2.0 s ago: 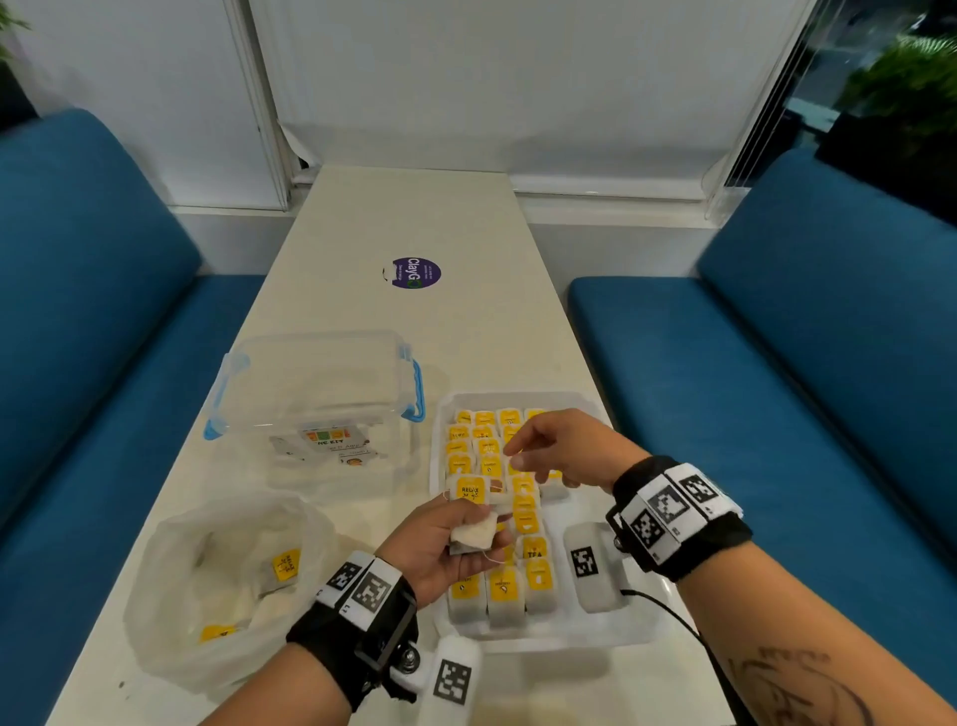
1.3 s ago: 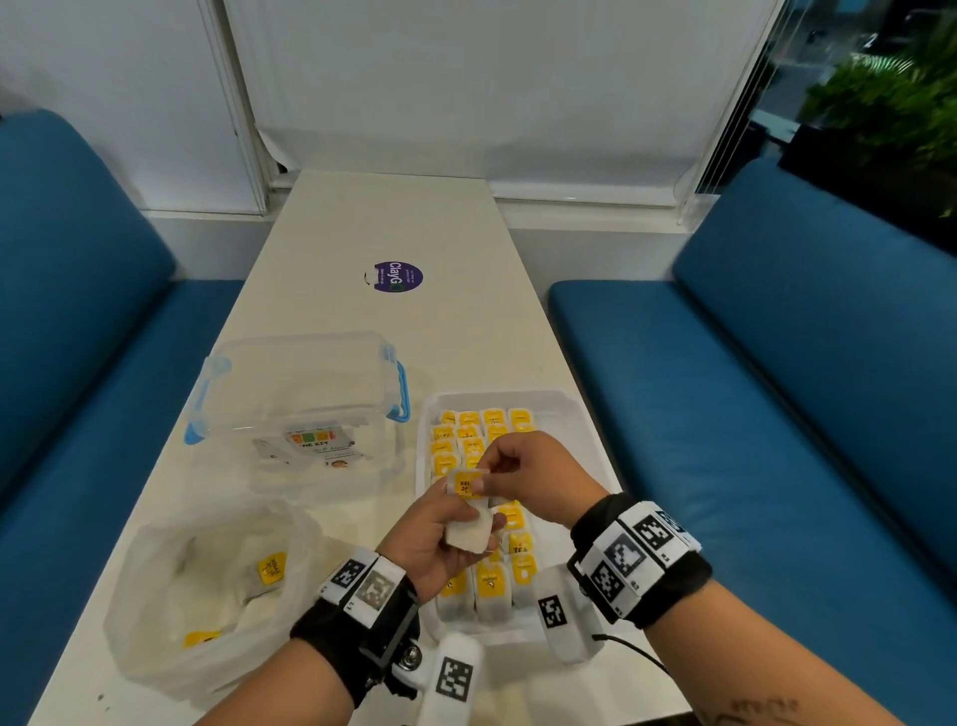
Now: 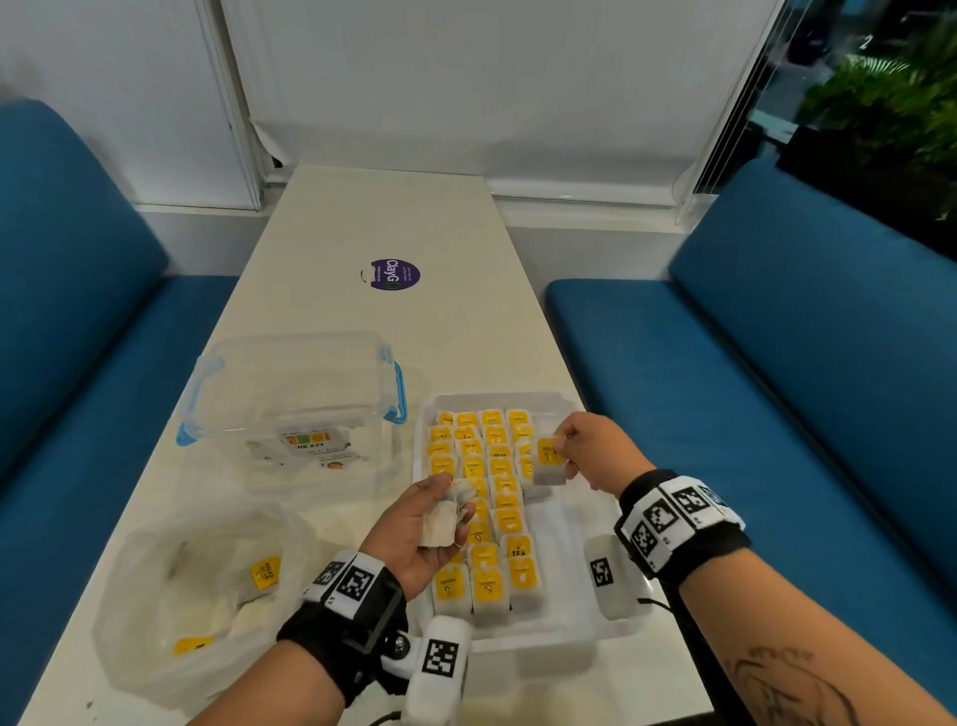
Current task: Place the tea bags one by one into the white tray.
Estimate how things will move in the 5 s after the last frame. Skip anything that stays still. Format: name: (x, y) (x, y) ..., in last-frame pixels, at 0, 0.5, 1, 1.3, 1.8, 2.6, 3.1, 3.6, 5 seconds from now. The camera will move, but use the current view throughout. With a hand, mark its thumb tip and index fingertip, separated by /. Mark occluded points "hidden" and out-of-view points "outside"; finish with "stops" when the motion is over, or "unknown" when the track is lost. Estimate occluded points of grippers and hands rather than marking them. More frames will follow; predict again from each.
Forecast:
tea bag with yellow tag: (549, 460) (536, 488) stops
tea bag with yellow tag: hidden hidden (476, 501) (492, 489) (474, 484) (519, 442) (548, 448) (543, 502) (548, 513)
small stack of tea bags: (441, 521) (433, 530) (446, 537) (462, 531) (461, 541) (449, 524) (444, 535) (443, 534) (468, 550)
left hand: (453, 475)/(453, 480) (448, 483)/(450, 482) (464, 481)/(480, 482) (474, 468)/(493, 481) (486, 491)/(468, 449) (459, 469)/(463, 472) (459, 489)/(460, 488) (460, 488)/(462, 486) (497, 492)/(506, 493)
right hand: (559, 439)/(558, 445) (547, 473)/(548, 477) (527, 431)/(535, 424) (484, 468)/(491, 469) (481, 494)/(490, 468) (529, 427)/(534, 426) (556, 435)/(556, 437) (554, 495)/(547, 488) (496, 474)/(502, 463)

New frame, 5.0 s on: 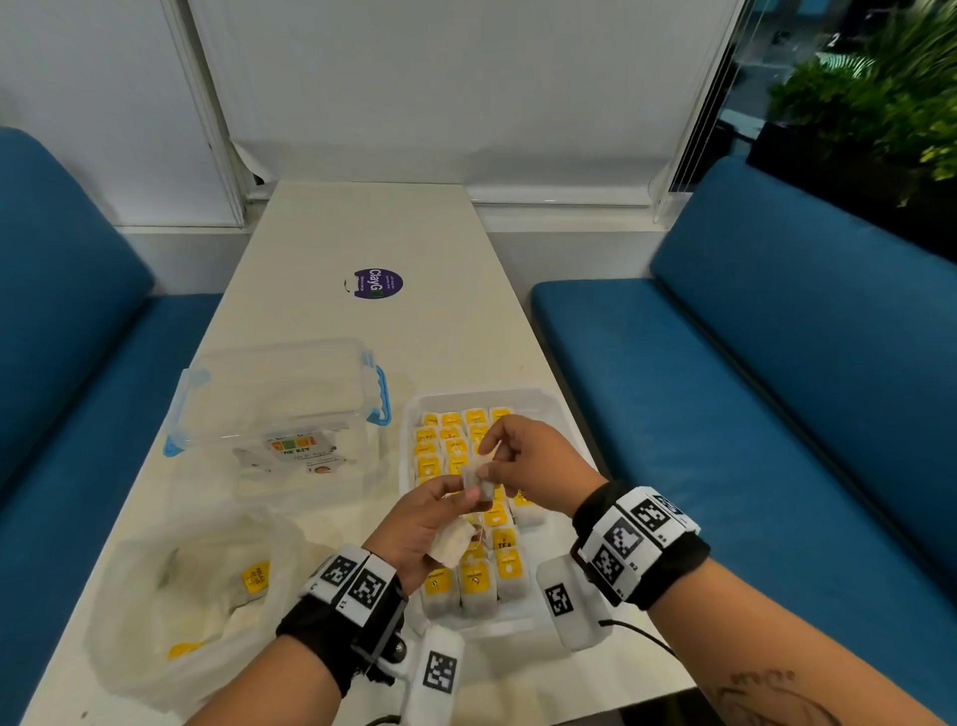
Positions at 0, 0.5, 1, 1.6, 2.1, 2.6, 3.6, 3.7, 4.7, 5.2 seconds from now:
tea bag with yellow tag: (477, 476) (477, 479) (470, 472) (509, 439) (540, 531) (527, 515) hidden hidden (524, 508) (524, 508)
tea bag with yellow tag: hidden hidden hidden hidden hidden hidden (452, 512) (456, 504) (545, 550) (538, 535)
left hand: (477, 484)/(486, 485) (465, 483)/(474, 494) (468, 481)/(468, 486) (457, 493)/(460, 483) (456, 490)/(458, 484) (454, 495)/(457, 485) (446, 467)/(474, 486) (441, 468)/(477, 488) (472, 522)/(473, 505) (461, 525)/(463, 505)
right hand: (476, 467)/(481, 455) (484, 485)/(458, 451) (471, 480)/(492, 472) (524, 429)/(532, 438) (552, 514)/(548, 520) (538, 506)/(544, 507) (460, 513)/(455, 500) (458, 495)/(460, 489) (551, 532)/(548, 532) (540, 520)/(553, 527)

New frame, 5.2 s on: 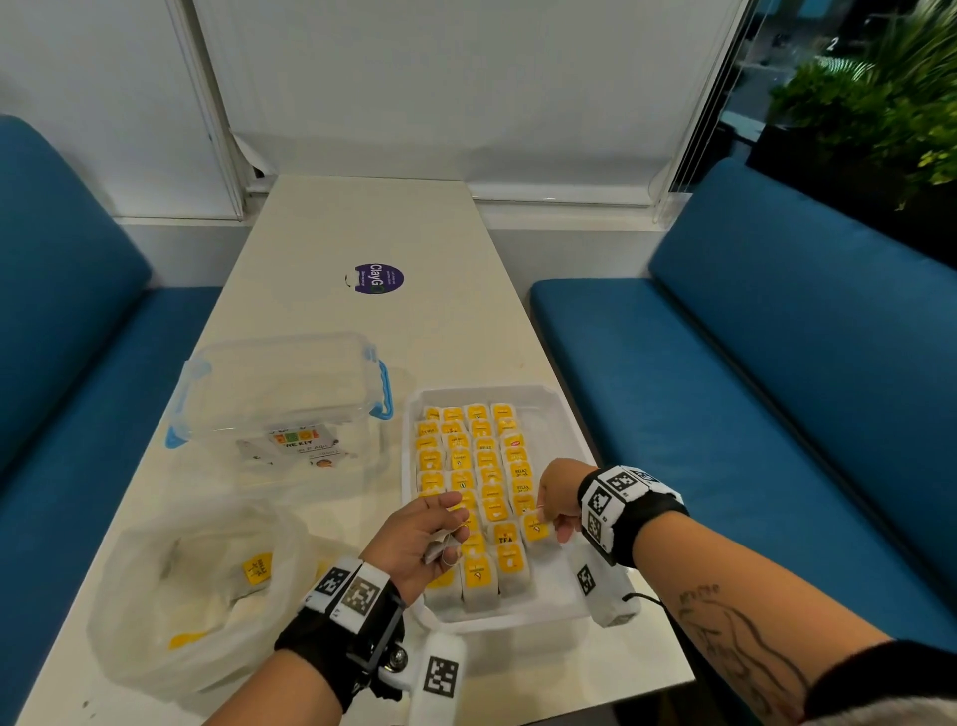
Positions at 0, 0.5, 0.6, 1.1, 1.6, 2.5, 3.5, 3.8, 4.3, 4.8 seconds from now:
tea bag with yellow tag: (441, 546) (447, 530) (448, 523) (474, 495) (502, 472) (542, 556) stops
handful of tea bags: (250, 582) (250, 582) (250, 582) (250, 582) (250, 582) (250, 582) (250, 582) (250, 582) (242, 612) (254, 616)
left hand: (463, 519)/(465, 499) (460, 497)/(470, 487) (448, 468)/(472, 480) (481, 459)/(491, 479) (445, 488)/(455, 471) (416, 524)/(423, 460) (160, 586)/(172, 558) (111, 646)/(147, 558) (103, 633)/(145, 549) (105, 621)/(143, 527)
right hand: (540, 515)/(553, 522) (546, 493)/(544, 488) (530, 477)/(526, 471) (478, 479)/(485, 480) (509, 454)/(520, 459) (544, 538)/(553, 541) (188, 558)/(171, 552) (225, 622)/(228, 575) (226, 613)/(218, 564) (243, 637)/(241, 616)

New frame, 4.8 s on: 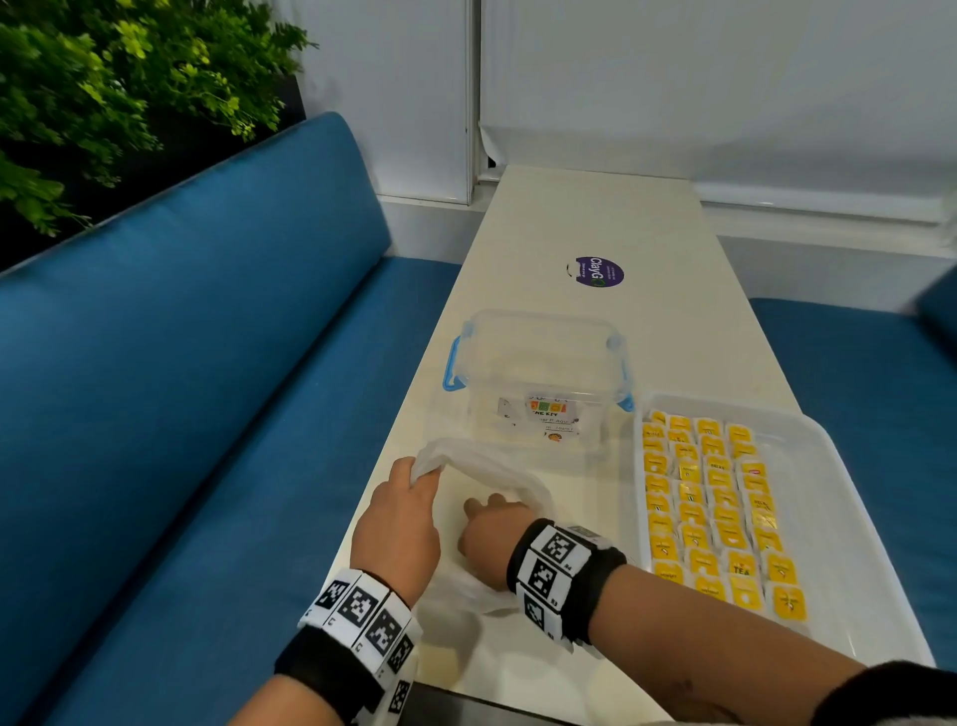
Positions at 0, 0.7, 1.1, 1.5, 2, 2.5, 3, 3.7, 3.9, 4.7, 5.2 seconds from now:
handful of tea bags: (473, 551) (482, 561) (477, 519) (531, 394) (610, 462) (687, 492) (688, 491) (681, 507) (693, 512) (700, 524) (703, 519)
tea bag with yellow tag: hidden hidden hidden hidden hidden hidden hidden (775, 500) (771, 506) (793, 480) (783, 470)
left hand: (410, 514)/(437, 449) (411, 519)/(438, 458) (438, 509)/(444, 490) (447, 406)/(466, 412) (630, 400)/(688, 422) (722, 440)/(730, 450) (750, 473)/(746, 448) (771, 498)/(759, 480) (796, 485)/(781, 487) (781, 503)/(757, 473) (758, 491)/(756, 492)
right hand: (487, 566)/(479, 547) (491, 555)/(503, 556) (459, 522)/(458, 507) (503, 402)/(531, 370) (645, 483)/(628, 454) (739, 483)/(710, 448) (753, 457)/(755, 435) (774, 487)/(771, 478) (779, 489)/(797, 482) (812, 451)/(816, 458) (793, 446)/(803, 456)

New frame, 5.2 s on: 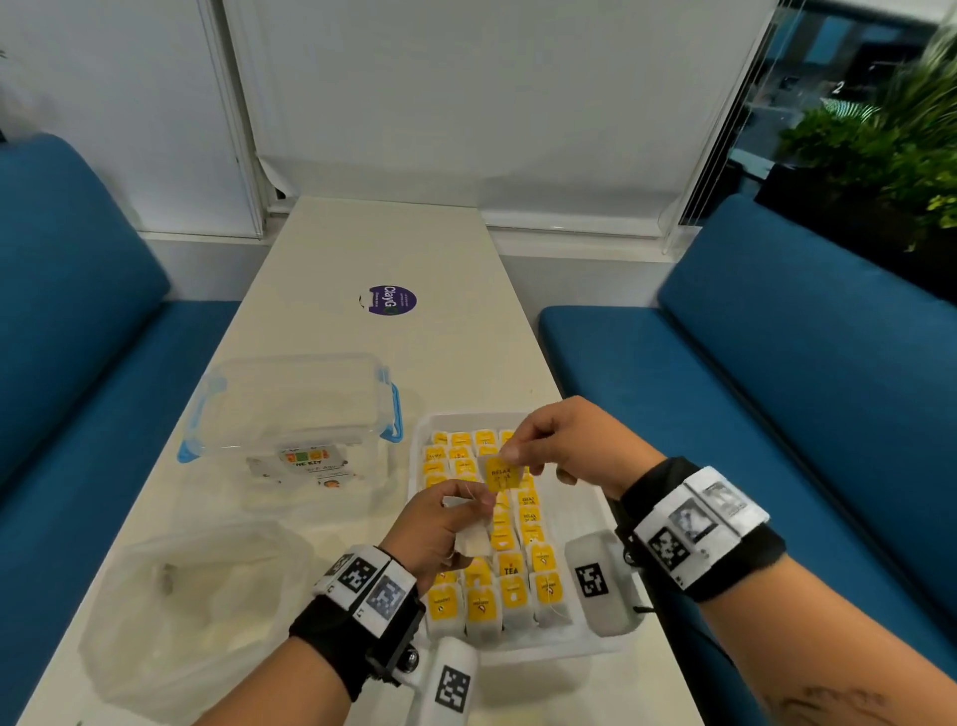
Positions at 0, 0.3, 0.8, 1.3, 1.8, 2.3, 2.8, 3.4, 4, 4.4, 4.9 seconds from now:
handful of tea bags: (471, 531) (463, 530) (485, 523) (460, 524) (450, 527) (451, 527) (450, 526) (452, 528) (448, 536) (452, 513) (461, 522)
tea bag with yellow tag: (502, 475) (517, 453) (508, 479) (548, 428) (531, 446) (537, 442) (533, 441) (535, 434) (531, 436) hidden hidden
tea bag with yellow tag: hidden hidden hidden hidden hidden hidden hidden hidden hidden (476, 471) (495, 487)
left hand: (494, 497)/(490, 500) (486, 494)/(487, 494) (513, 491)/(506, 487) (479, 495)/(477, 492) (467, 495)/(466, 493) (468, 498)/(466, 492) (468, 497)/(467, 493) (467, 495)/(470, 499) (464, 502)/(467, 502) (466, 489)/(480, 461) (491, 508)/(509, 472)
right hand: (501, 453)/(509, 460) (522, 423)/(533, 434) (505, 470)/(510, 464) (561, 410)/(554, 414) (533, 451)/(542, 436) (555, 416)/(549, 416) (543, 442)/(538, 436) (553, 465)/(544, 460) (543, 460)/(537, 445) (509, 456)/(479, 447) (507, 482)/(505, 477)

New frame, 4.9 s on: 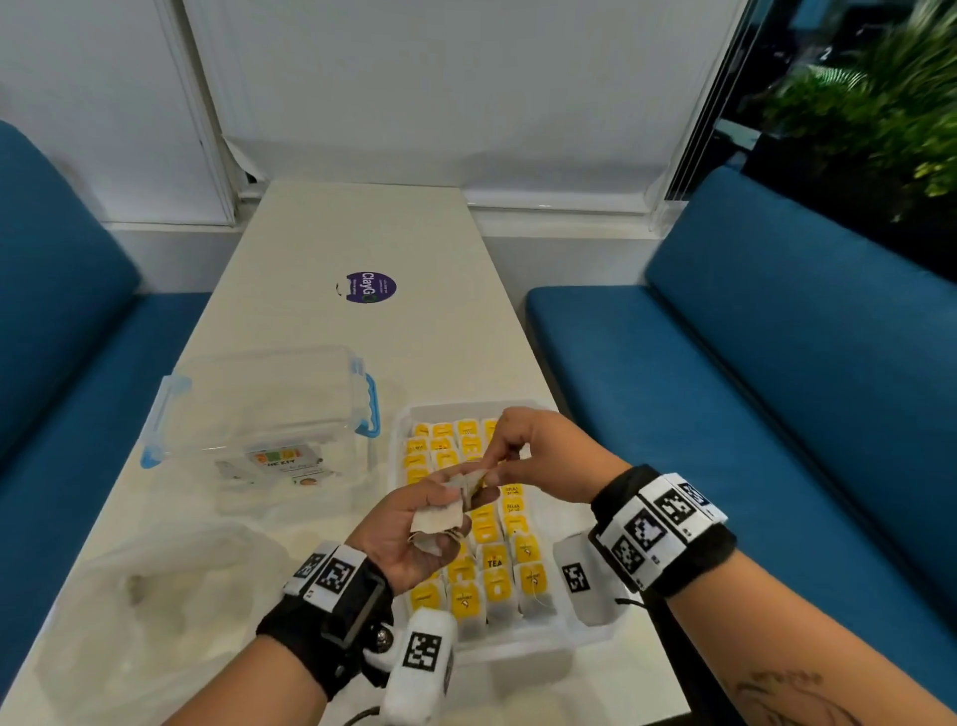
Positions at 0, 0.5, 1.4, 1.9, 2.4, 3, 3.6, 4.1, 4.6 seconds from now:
handful of tea bags: (437, 522) (445, 532) (431, 529) (423, 533) (425, 534) (423, 529) (439, 528) (431, 547) (432, 539)
tea bag with yellow tag: (471, 485) (480, 482) (539, 460) (535, 455) (527, 438) stops
tea bag with yellow tag: hidden hidden hidden hidden hidden hidden (448, 516) (447, 508) (546, 454)
left hand: (466, 508)/(487, 467) (467, 470)/(487, 470) (448, 499)/(450, 491) (437, 500)/(438, 492) (437, 500)/(440, 492) (419, 475)/(441, 491) (416, 456)/(455, 486) (419, 468)/(454, 493) (444, 511)/(447, 493)
right hand: (485, 477)/(483, 472) (487, 468)/(485, 463) (551, 441)/(528, 434) (537, 440)/(530, 435) (529, 413)/(532, 414) (517, 394)/(525, 393) (453, 547)/(433, 506) (461, 497)/(463, 495) (551, 436)/(555, 441)

